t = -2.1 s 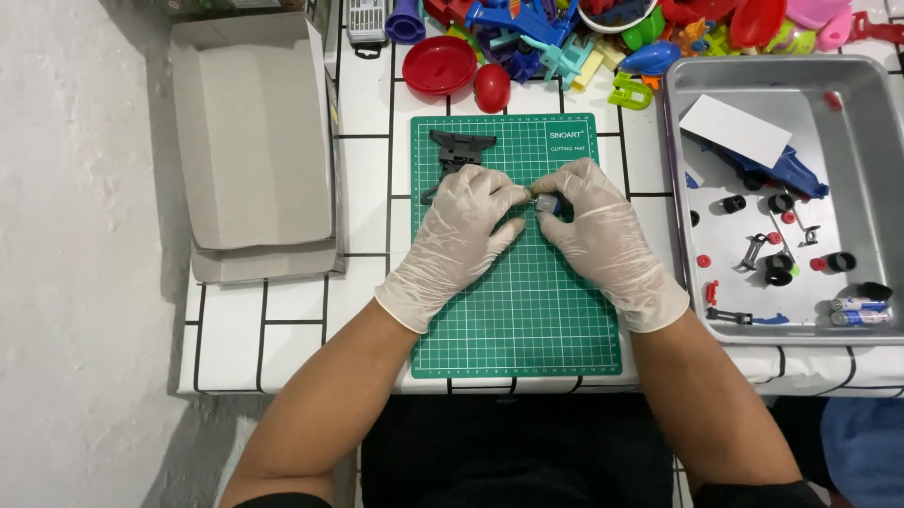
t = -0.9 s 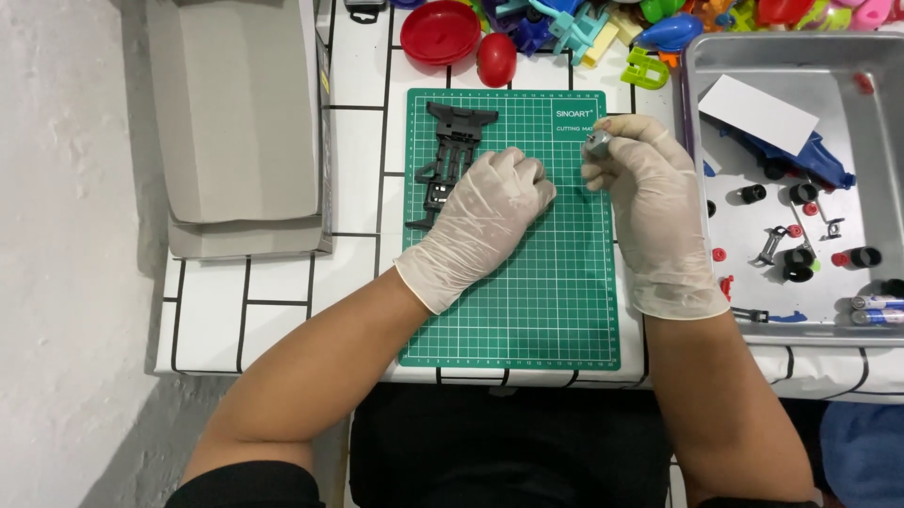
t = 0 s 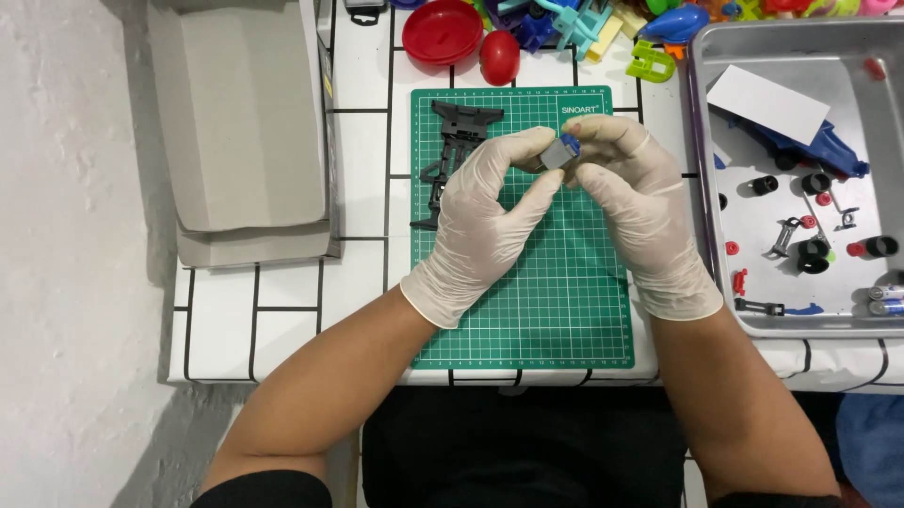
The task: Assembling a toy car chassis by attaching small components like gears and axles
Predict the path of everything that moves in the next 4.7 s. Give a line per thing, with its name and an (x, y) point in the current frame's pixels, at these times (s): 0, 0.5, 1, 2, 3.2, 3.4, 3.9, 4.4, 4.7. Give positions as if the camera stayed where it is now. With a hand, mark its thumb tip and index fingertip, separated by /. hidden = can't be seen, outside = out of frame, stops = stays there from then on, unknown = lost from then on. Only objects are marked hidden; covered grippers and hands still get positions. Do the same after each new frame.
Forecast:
small silver motor with blue cap: (559, 151) (565, 160) (558, 158) (548, 180) (546, 187) (544, 188) (543, 192) (543, 190) (541, 144)
left hand: (560, 174)/(552, 139) (582, 187)/(561, 155) (555, 170)/(551, 130) (549, 196)/(552, 168) (551, 203)/(543, 183) (551, 203)/(542, 185) (546, 207)/(540, 190) (547, 204)/(541, 185) (560, 157)/(556, 130)
right hand: (574, 168)/(575, 125) (570, 162)/(571, 145) (553, 167)/(556, 150) (556, 188)/(551, 172) (542, 173)/(550, 180) (539, 175)/(547, 181) (538, 180)/(544, 186) (536, 178)/(544, 182) (639, 110)/(603, 110)

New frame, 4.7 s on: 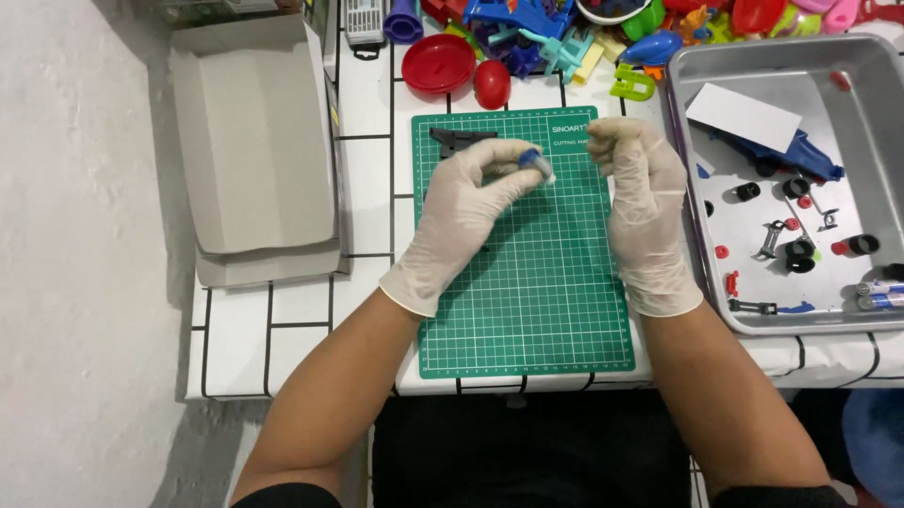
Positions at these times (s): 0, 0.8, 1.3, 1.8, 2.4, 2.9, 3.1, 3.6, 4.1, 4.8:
small silver motor with blue cap: (535, 162) (533, 162) (535, 163) (538, 167) (568, 162) (567, 152) (562, 147) (553, 164) (519, 202) (501, 218)
black toy car chassis: (458, 144) (458, 144) (458, 144) (458, 144) (458, 144) (460, 191) (463, 191) (479, 192) (499, 200) (496, 196)
left hand: (554, 174)/(549, 150) (537, 164)/(544, 154) (547, 173)/(544, 150) (544, 175)/(543, 149) (514, 153)/(532, 142) (451, 171)/(431, 180) (459, 180)/(439, 189) (472, 186)/(458, 186) (489, 198)/(477, 197) (488, 195)/(474, 190)
right hand: (623, 128)/(591, 130) (533, 187)/(557, 166) (550, 179)/(557, 176) (575, 172)/(563, 134) (568, 176)/(575, 144) (579, 153)/(564, 129) (574, 156)/(560, 126) (562, 169)/(558, 139) (517, 220)/(514, 183) (502, 229)/(490, 204)

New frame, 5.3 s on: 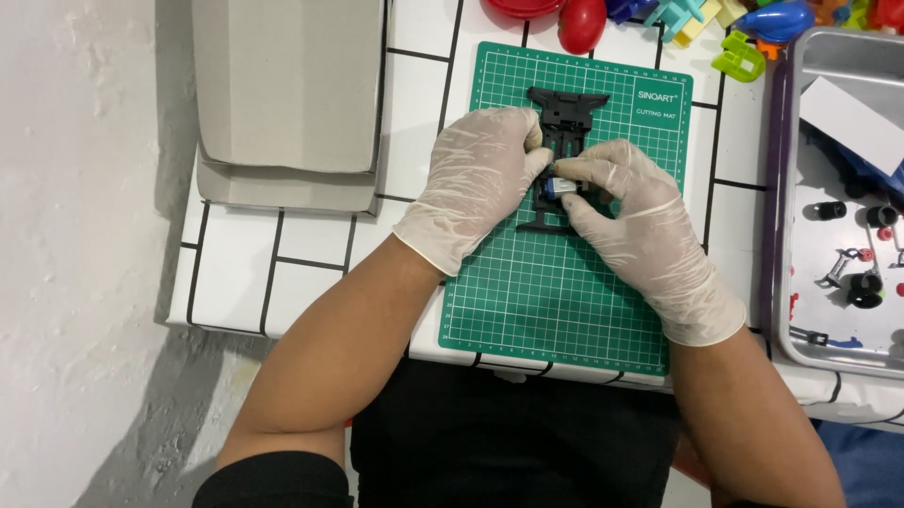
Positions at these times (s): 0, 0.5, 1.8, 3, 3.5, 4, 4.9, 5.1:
small silver motor with blue cap: (561, 185) (558, 187) (565, 173) (576, 161) (575, 156) (601, 146) (605, 185) (607, 186)
black toy car chassis: (561, 158) (562, 158) (573, 133) (589, 123) (593, 120) (618, 105) (632, 144) (632, 148)
left hand: (547, 157)/(529, 162) (545, 157)/(528, 163) (560, 139)/(541, 148) (573, 138)/(571, 130) (584, 166)/(573, 125) (598, 154)/(594, 112) (613, 191)/(631, 119) (613, 197)/(634, 124)
right hand: (561, 194)/(554, 168) (557, 194)/(556, 170) (570, 178)/(572, 158) (582, 170)/(584, 152) (580, 166)/(581, 144) (600, 159)/(619, 131) (656, 137)/(691, 73) (656, 136)/(687, 76)

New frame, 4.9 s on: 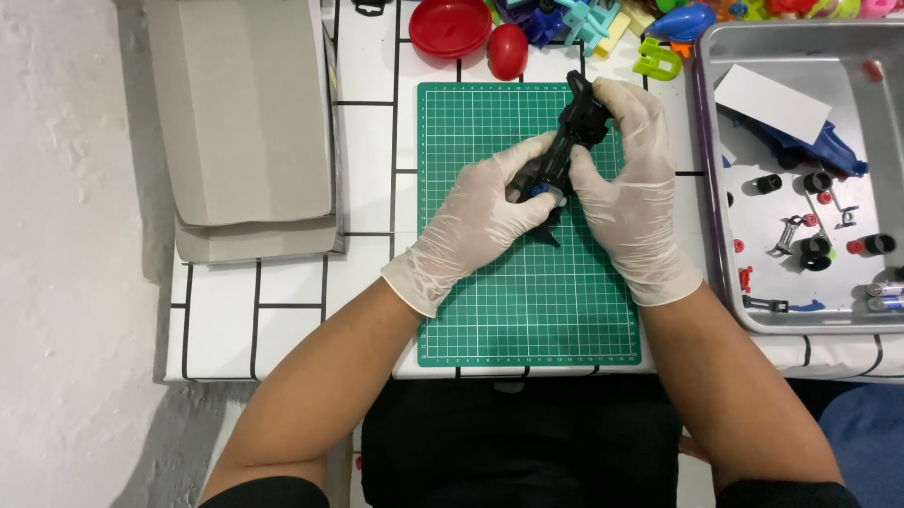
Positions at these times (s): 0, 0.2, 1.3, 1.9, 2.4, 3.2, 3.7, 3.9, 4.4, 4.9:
small silver motor with blue cap: (548, 195) (550, 195) (557, 208) (542, 217) (536, 213) (524, 196) (511, 192) (505, 194) (507, 201) (507, 201)
black toy car chassis: (561, 155) (562, 159) (558, 174) (545, 187) (540, 186) (524, 165) (509, 166) stops
black wheel hub: (768, 183) (768, 183) (768, 183) (768, 183) (768, 183) (768, 183) (768, 183) (771, 184) (778, 185) (892, 192)
left hand: (555, 199)/(561, 133) (556, 204)/(565, 137) (571, 210)/(570, 152) (559, 181)/(568, 151) (532, 167)/(544, 146) (517, 158)/(523, 142) (507, 161)/(491, 143) (499, 158)/(488, 151) (498, 170)/(479, 161) (799, 243)/(796, 218)
right hand: (584, 146)/(598, 87) (585, 144)/(596, 90) (576, 147)/(588, 99) (551, 154)/(565, 115) (566, 146)/(568, 113) (602, 141)/(592, 145) (621, 171)/(617, 201) (758, 175)/(747, 194) (783, 193)/(771, 171) (896, 201)/(891, 172)

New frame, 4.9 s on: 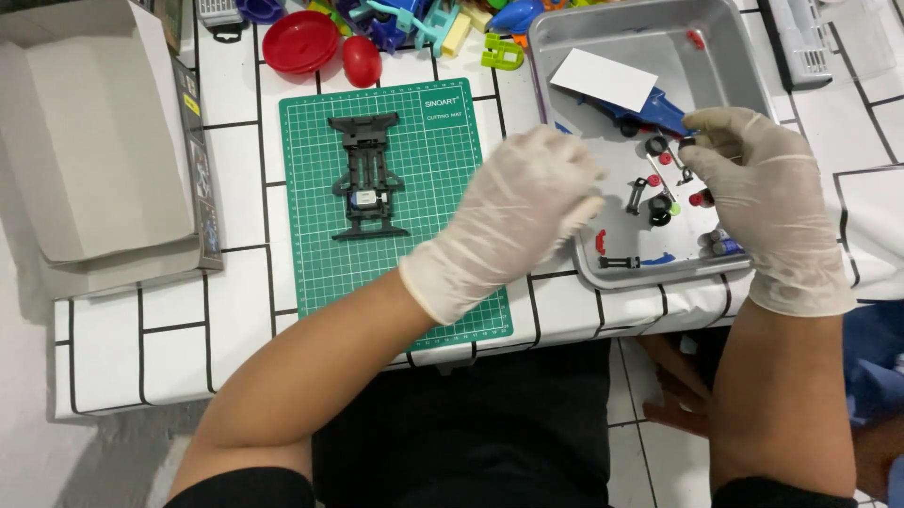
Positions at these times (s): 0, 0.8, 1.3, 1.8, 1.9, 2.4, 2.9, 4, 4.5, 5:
black wheel hub: (688, 144) (710, 180) (453, 158) (380, 132) (382, 129) (400, 142) (405, 150) (434, 165) (427, 170) (427, 170)
black rubber tire: (660, 205) (643, 180) (445, 159) (381, 133) (379, 129) (398, 137) (404, 148) (434, 165) (427, 170) (427, 170)
black wheel hub: (660, 217) (660, 217) (660, 217) (660, 217) (660, 217) (660, 217) (660, 217) (679, 216) (665, 142) (600, 123)
black rubber tire: (655, 145) (655, 145) (655, 145) (655, 145) (655, 145) (655, 145) (655, 145) (655, 145) (656, 145) (594, 126)
left hand: (600, 200)/(595, 177) (639, 196)/(650, 176) (448, 162)/(457, 138) (378, 136)/(388, 114) (389, 143)/(390, 113) (396, 152)/(392, 111) (397, 152)/(394, 122) (420, 153)/(427, 169) (415, 138)/(417, 102) (414, 151)/(415, 121)
right hand: (687, 151)/(682, 125) (711, 186)/(718, 170) (452, 169)/(452, 138) (379, 147)/(374, 118) (385, 147)/(381, 118) (416, 157)/(422, 129) (422, 160)/(428, 148) (669, 219)/(676, 208) (659, 155)/(664, 144) (597, 139)/(601, 110)

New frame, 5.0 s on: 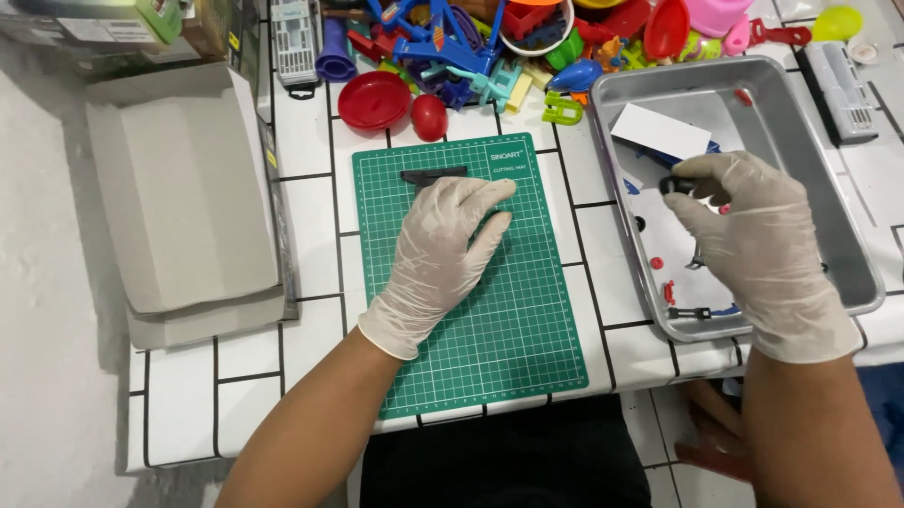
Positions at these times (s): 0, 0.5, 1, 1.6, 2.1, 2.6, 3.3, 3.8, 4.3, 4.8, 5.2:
black wheel hub: (681, 185) (488, 188) (486, 194) (489, 190) (490, 196) (492, 199) (488, 193) (500, 178) (496, 204) stops
black rubber tire: (668, 185) (481, 187) (480, 188) (485, 184) (489, 190) (491, 194) (488, 193) (500, 178) (496, 204) stops
left hand: (505, 211)/(510, 185) (484, 194)/(481, 166) (484, 191)/(482, 167) (496, 208)/(486, 170) (492, 208)/(486, 170) (491, 209)/(489, 177) (483, 199)/(486, 172) (463, 189)/(448, 140) (461, 190)/(452, 148) (494, 207)/(498, 180) (624, 231)/(619, 213)
right hand: (672, 197)/(677, 171) (480, 198)/(481, 162) (475, 207)/(490, 177) (495, 195)/(508, 175) (492, 202)/(498, 164) (497, 207)/(502, 183) (492, 202)/(508, 184) (509, 185)/(510, 165) (487, 201)/(489, 196) (702, 216)/(697, 190) (779, 255)/(771, 234)

